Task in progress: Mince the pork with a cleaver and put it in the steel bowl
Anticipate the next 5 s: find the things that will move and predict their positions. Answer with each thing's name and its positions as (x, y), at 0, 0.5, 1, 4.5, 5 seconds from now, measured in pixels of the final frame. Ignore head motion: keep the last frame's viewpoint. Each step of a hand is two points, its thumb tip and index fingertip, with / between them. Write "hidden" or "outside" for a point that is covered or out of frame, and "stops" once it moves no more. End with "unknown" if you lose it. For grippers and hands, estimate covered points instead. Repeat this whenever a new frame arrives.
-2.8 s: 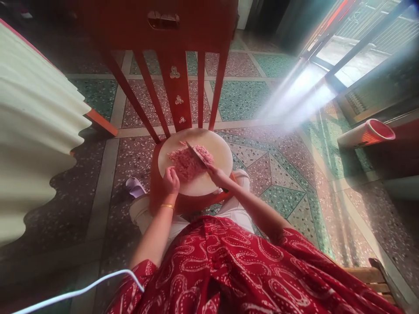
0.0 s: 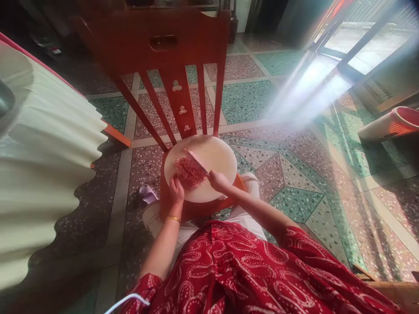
steel cleaver with black handle: (198, 164) (191, 160) (186, 157) (179, 152) (173, 149)
right hand: (206, 176)/(208, 179) (209, 178)/(205, 167) (203, 174)/(197, 165) (198, 174)/(191, 162) (193, 172)/(186, 161)

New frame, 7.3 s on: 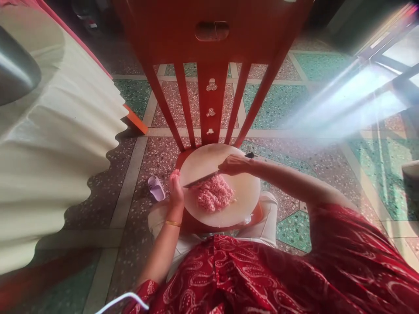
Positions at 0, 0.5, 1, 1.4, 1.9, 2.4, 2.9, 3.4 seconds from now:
steel cleaver with black handle: (204, 179) (221, 202) (218, 186) (233, 195) (227, 190) (228, 188) (236, 201) (248, 199)
pile of minced pork: (213, 193) (214, 189) (210, 206) (217, 206) (215, 208) (215, 204) (217, 208) (218, 195)
left hand: (175, 177)/(177, 171) (190, 188)/(191, 181) unknown
right hand: (218, 172)/(224, 172) (245, 216)/(241, 207) (233, 198)/(232, 205) (249, 208)/(250, 214) (239, 208)/(241, 213) (237, 204)/(241, 209) (249, 217)/(251, 222) (253, 217)/(255, 221)

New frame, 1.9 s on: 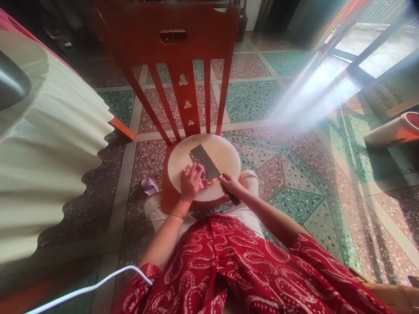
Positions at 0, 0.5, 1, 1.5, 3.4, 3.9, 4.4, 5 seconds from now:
steel cleaver with black handle: (207, 165) (208, 164) (215, 172) (228, 172) outside outside (194, 137) (219, 148)
pile of minced pork: (197, 178) (197, 176) (200, 179) (202, 173) outside outside hidden hidden
left hand: (199, 178)/(203, 168) (204, 182)/(210, 173) (192, 171)/(200, 161) (190, 175)/(185, 167) unknown
right hand: (219, 177)/(221, 181) (217, 175)/(221, 179) (226, 182)/(229, 186) (234, 186)/(236, 189) outside outside (206, 147)/(211, 149) (225, 157)/(227, 159)

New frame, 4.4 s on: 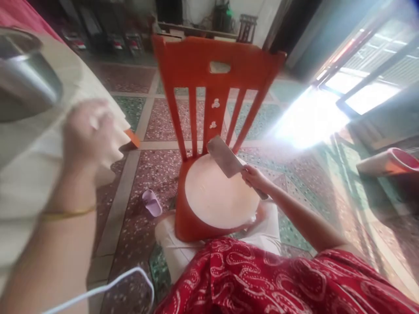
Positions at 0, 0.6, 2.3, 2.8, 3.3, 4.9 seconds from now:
steel cleaver with black handle: (226, 158) (241, 168) (258, 188) (227, 202) (235, 183) hidden
left hand: (102, 112)/(99, 100) (194, 201)/(194, 194) (196, 202)/(196, 195) (197, 203)/(197, 197) (190, 205)/(188, 196) outside
right hand: (239, 170)/(243, 173) (247, 178)/(249, 180) (266, 203)/(263, 202) (236, 220)/(235, 218) (240, 198)/(239, 199) outside

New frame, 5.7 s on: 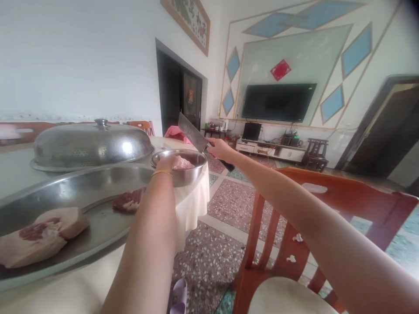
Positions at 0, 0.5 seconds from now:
steel cleaver with black handle: (195, 135) (187, 147)

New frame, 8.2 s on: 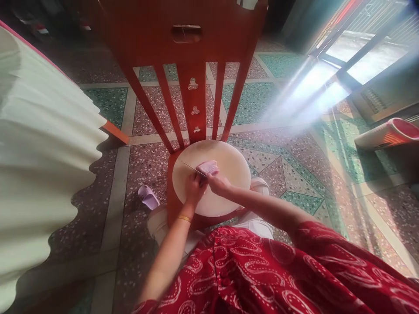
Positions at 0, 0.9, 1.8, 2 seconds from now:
steel cleaver with black handle: hidden (226, 179) (219, 173) (219, 178)
small chunk of raw pork: (206, 171) (214, 179) (208, 190) (204, 197)
left hand: (205, 181)/(203, 179) (210, 187)/(208, 185) (207, 192)/(203, 188) (206, 195)/(202, 192)

